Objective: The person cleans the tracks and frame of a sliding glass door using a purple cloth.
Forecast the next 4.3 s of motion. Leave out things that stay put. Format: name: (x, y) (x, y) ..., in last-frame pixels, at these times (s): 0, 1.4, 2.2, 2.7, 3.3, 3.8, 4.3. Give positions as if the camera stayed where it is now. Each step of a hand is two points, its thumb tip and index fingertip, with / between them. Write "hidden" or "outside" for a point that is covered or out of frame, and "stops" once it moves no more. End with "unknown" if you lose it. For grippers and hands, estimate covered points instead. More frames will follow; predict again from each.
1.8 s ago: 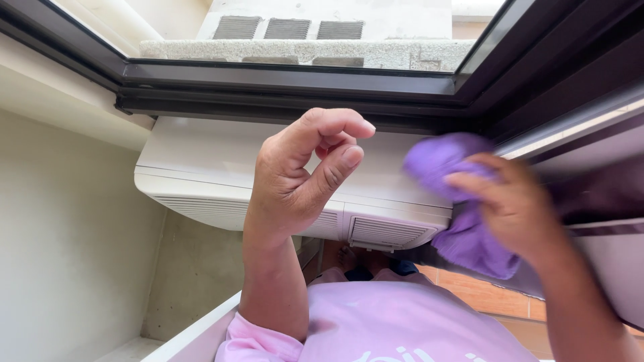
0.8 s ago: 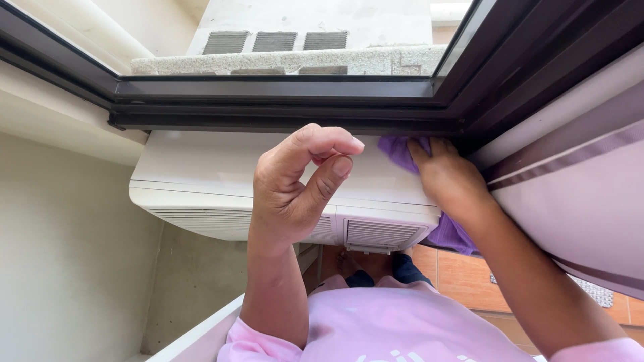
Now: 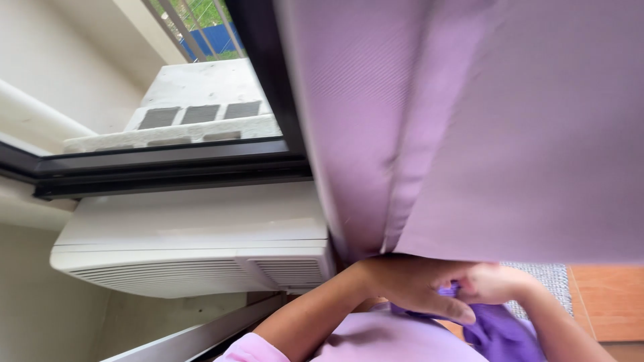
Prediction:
purple cloth: (488, 324) (514, 245) (505, 161) (491, 100) outside outside outside
mauve striped curtain: (463, 131) (288, 150) (182, 108) (245, 124) (341, 170) stops
left hand: (468, 315)/(478, 284) (507, 233)/(502, 223) (336, 188)/(332, 188) (424, 205)/(413, 200) (522, 169)/(532, 174) (571, 178)/(554, 166) (592, 179)/(560, 169)
right hand: (480, 291)/(432, 279) (505, 246)/(509, 208) (432, 173)/(420, 172) (428, 127)/(396, 117) (595, 91)/(594, 80) outside outside

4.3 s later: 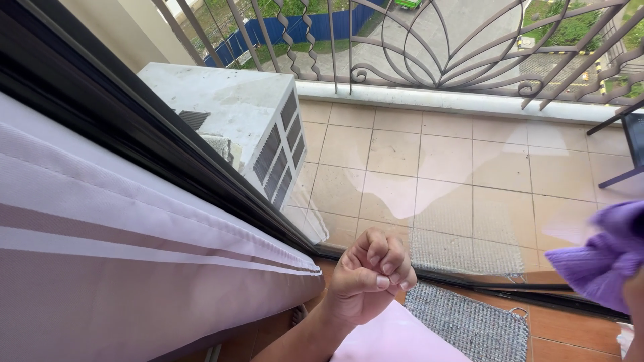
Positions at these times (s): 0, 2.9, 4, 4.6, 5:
purple cloth: (604, 256) outside outside outside outside
left hand: (391, 285)/(371, 265) (337, 331)/(332, 320) outside outside outside
right hand: (590, 223)/(592, 229) outside outside outside outside

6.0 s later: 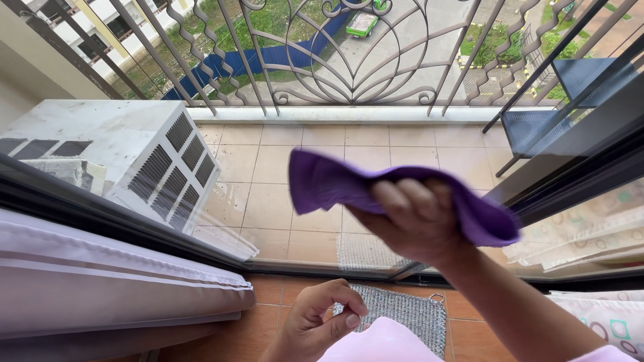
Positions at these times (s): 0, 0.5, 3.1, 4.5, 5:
purple cloth: (402, 193) (390, 208) outside outside outside
left hand: (358, 315)/(362, 311) (282, 318)/(288, 314) (534, 300)/(544, 296) (602, 310)/(613, 304) (608, 299)/(625, 294)
right hand: (359, 207)/(355, 197) (354, 206)/(347, 208) outside outside outside/(617, 202)

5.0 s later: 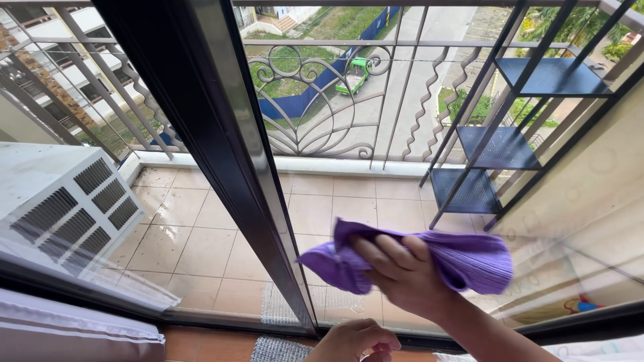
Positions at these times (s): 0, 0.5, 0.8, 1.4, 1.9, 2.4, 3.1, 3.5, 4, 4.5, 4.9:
purple cloth: (413, 256) (424, 235) (424, 219) (419, 258) (447, 238) (628, 196) (502, 233) (553, 261) outside outside (621, 309)
left hand: (386, 353)/(394, 348) (358, 332)/(360, 328) (343, 327)/(348, 320) (354, 327)/(358, 324) (396, 337)/(401, 335) (432, 353)/(439, 343) (377, 347)/(401, 348) (400, 355)/(418, 356) outside outside outside
right hand: (382, 257)/(362, 257) (389, 230)/(382, 228) (387, 225)/(386, 201) (393, 268)/(393, 246) (418, 235)/(413, 224) (587, 191)/(627, 178) (468, 240)/(475, 215) (522, 258)/(525, 243) outside outside (598, 311)/(633, 296)

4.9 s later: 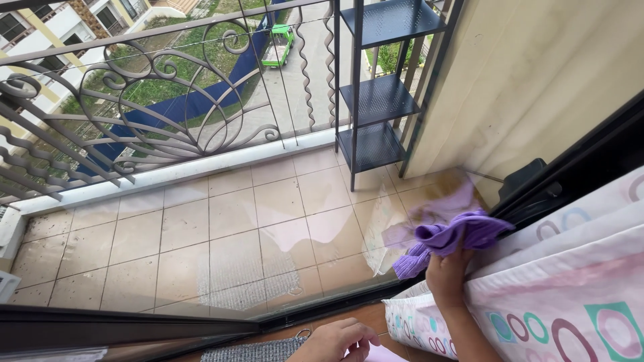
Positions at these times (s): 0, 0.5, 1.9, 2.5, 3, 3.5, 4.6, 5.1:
purple cloth: (453, 237) (391, 246) (361, 258) (363, 260) (400, 229) (359, 234) (219, 230) (43, 234)
left hand: (364, 347)/(376, 344) (355, 354)/(370, 351) (325, 354)/(340, 345) (332, 352)/(345, 343) (325, 355)/(338, 345) (291, 355)/(301, 352) outside outside
right hand: (438, 244)/(459, 222) (370, 258)/(364, 260) (337, 265)/(326, 272) (340, 267)/(333, 277) (370, 236)/(371, 232) (332, 240)/(335, 229) (197, 244)/(181, 211) (11, 232)/(6, 214)

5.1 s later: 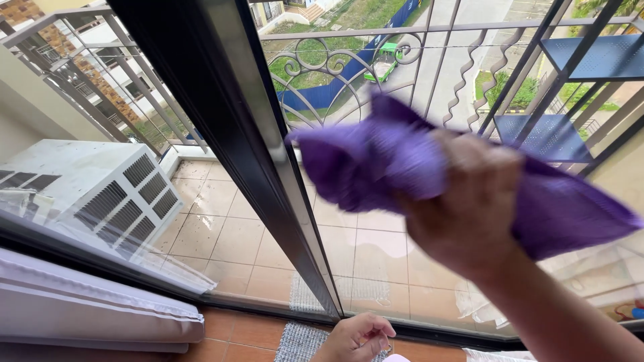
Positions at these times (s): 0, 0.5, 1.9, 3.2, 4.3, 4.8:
purple cloth: (453, 179) (443, 109) (491, 265) (544, 283) (614, 332) (638, 284)
left hand: (385, 340)/(391, 336) (371, 337)/(376, 335) outside/(423, 360) (512, 287)/(511, 265) (566, 312)/(568, 304) outside
right hand: (413, 170)/(432, 155) (417, 106)/(404, 106) (454, 273)/(454, 262) (519, 301)/(511, 296) (597, 331)/(580, 332) (614, 303)/(612, 315)

